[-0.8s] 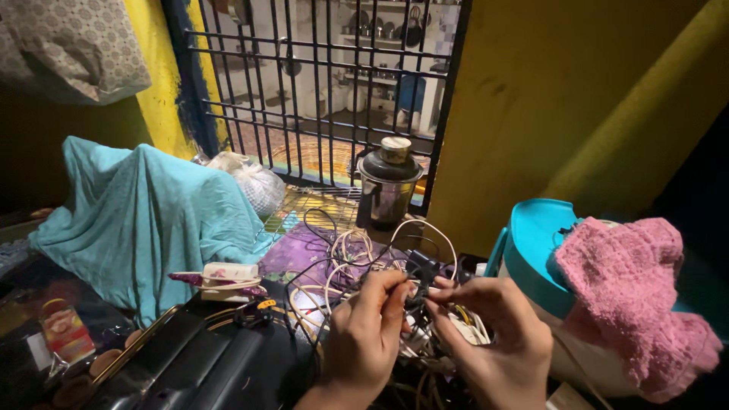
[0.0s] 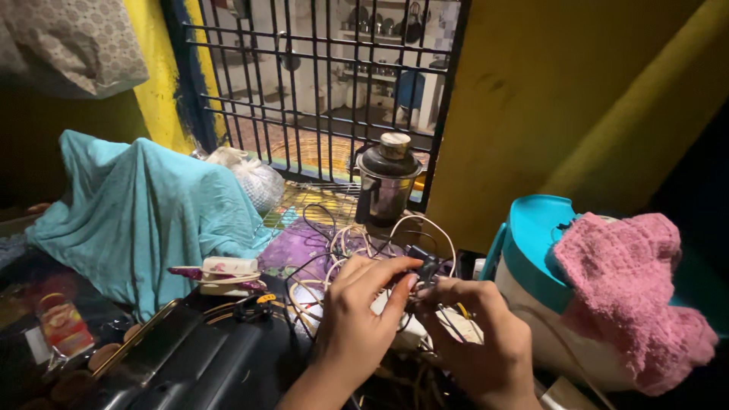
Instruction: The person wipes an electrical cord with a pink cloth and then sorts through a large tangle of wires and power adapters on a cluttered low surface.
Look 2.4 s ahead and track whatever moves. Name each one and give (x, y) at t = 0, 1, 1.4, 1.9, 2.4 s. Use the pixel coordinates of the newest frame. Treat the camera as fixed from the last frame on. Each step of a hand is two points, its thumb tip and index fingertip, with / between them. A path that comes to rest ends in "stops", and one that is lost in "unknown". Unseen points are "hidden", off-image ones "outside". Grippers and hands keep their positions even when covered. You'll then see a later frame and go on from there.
thin black cord bundle: (420, 285) (401, 312) (407, 322) (402, 309) (407, 299)
left hand: (407, 277)/(410, 261) (343, 265)/(367, 287) (347, 267)/(373, 294) (338, 259)/(363, 284) (337, 247)/(373, 252)
right hand: (423, 311)/(447, 290) (422, 320)/(419, 305) (410, 344)/(410, 317) (429, 319)/(423, 300) (444, 298)/(440, 290)

